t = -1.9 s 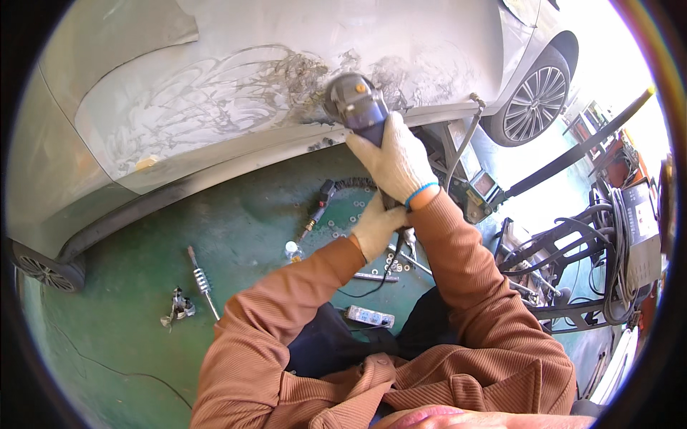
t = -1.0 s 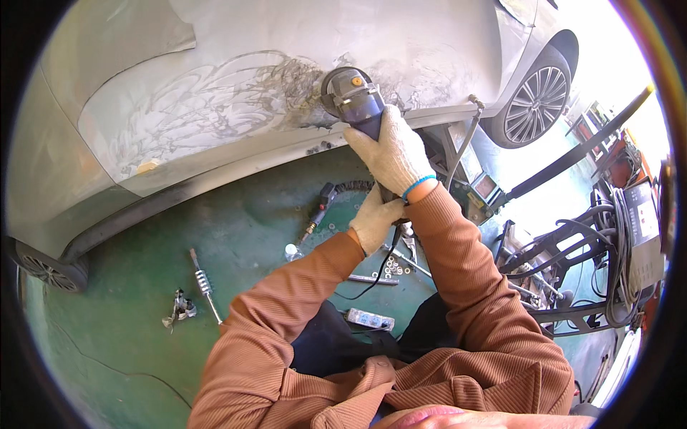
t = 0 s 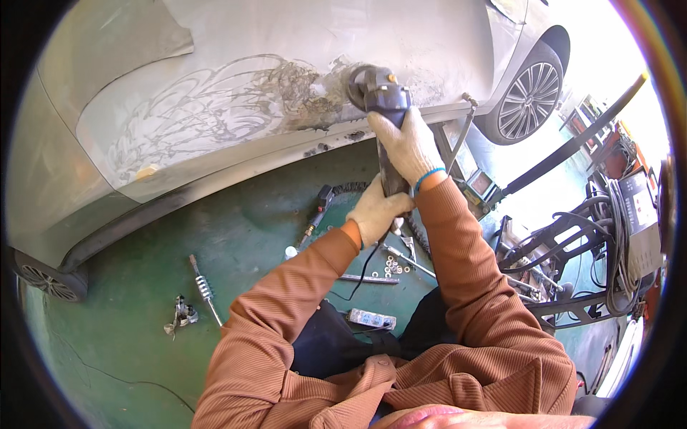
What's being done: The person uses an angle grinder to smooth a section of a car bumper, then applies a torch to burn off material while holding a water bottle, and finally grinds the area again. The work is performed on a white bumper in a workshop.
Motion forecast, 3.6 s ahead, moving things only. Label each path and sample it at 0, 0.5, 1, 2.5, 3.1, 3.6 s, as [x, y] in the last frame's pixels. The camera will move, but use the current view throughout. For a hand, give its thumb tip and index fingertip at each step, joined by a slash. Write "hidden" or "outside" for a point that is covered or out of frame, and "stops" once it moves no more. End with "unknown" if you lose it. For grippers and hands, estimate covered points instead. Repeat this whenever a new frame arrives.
blue and grey angle grinder: [388, 113] [372, 134] [360, 122] [365, 159] [365, 140] [386, 117]
left hand: [414, 203]/[412, 190] [406, 213]/[397, 197] [402, 200]/[390, 182] [408, 221]/[398, 213] [406, 202]/[402, 190] [429, 194]/[428, 184]
right hand: [373, 122]/[399, 123] [360, 141]/[375, 132] [344, 136]/[366, 127] [359, 162]/[374, 152] [354, 149]/[383, 141] [369, 127]/[400, 124]

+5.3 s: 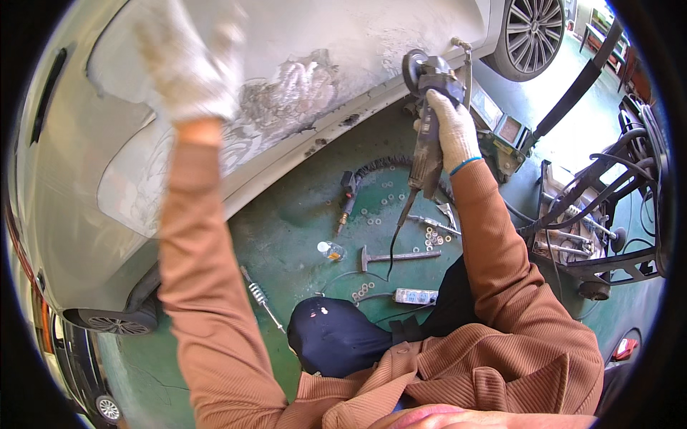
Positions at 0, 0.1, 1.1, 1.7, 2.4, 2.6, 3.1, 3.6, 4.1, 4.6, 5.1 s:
blue and grey angle grinder: [433, 107] [435, 112] [428, 118] [424, 131] [350, 144] [366, 102] [320, 173] [283, 262] [289, 278] stops
left hand: [266, 34]/[197, 1] outside [261, 43]/[219, 5] [414, 230]/[388, 182] [380, 213]/[372, 191] [369, 200]/[353, 177] [337, 229]/[338, 211] [297, 287]/[281, 289] [307, 307]/[288, 305] [324, 318]/[309, 314] [318, 329]/[309, 327]
right hand: [428, 93]/[423, 101] [439, 95]/[433, 103] [433, 104]/[422, 109] [425, 116]/[415, 126] [338, 161]/[356, 145] [348, 111]/[364, 105] [316, 190]/[315, 183] [374, 214]/[386, 208] [477, 228]/[482, 230] [378, 187]/[377, 171] [368, 187]/[365, 178]

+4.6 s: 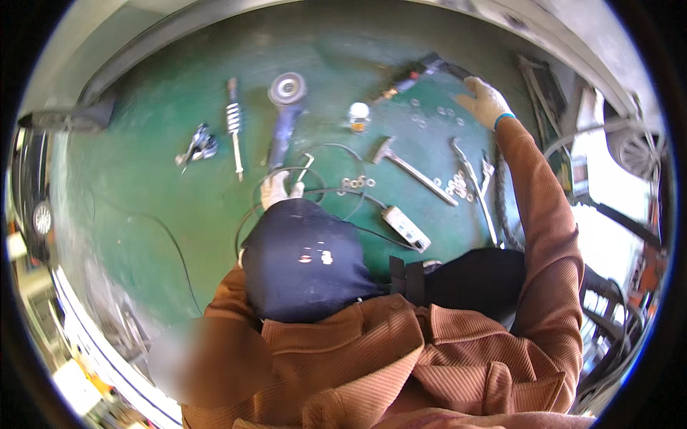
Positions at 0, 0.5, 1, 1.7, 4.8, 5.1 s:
left hand: [299, 186]/[285, 173] [285, 194]/[275, 186] [317, 118]/[311, 108] [357, 96]/[349, 67] unknown
right hand: [460, 98]/[467, 82] [442, 85]/[444, 74] [473, 122]/[476, 112] [622, 205]/[634, 194] unknown

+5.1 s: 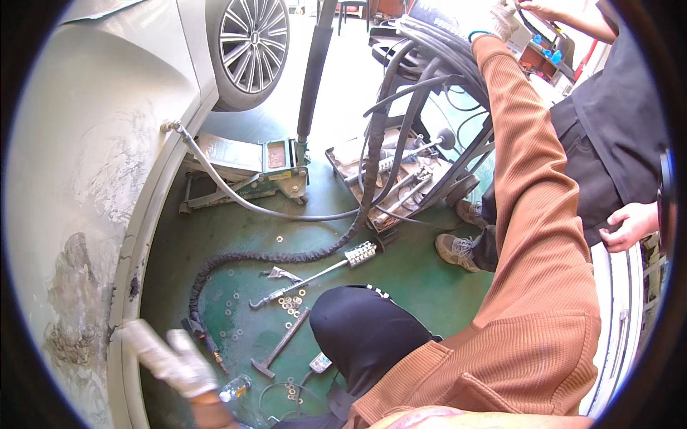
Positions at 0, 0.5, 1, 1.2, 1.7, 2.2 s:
left hand: [171, 332]/[133, 319] [219, 342]/[188, 323] [202, 354]/[178, 340] [193, 378]/[176, 370] outside [254, 427]/outside

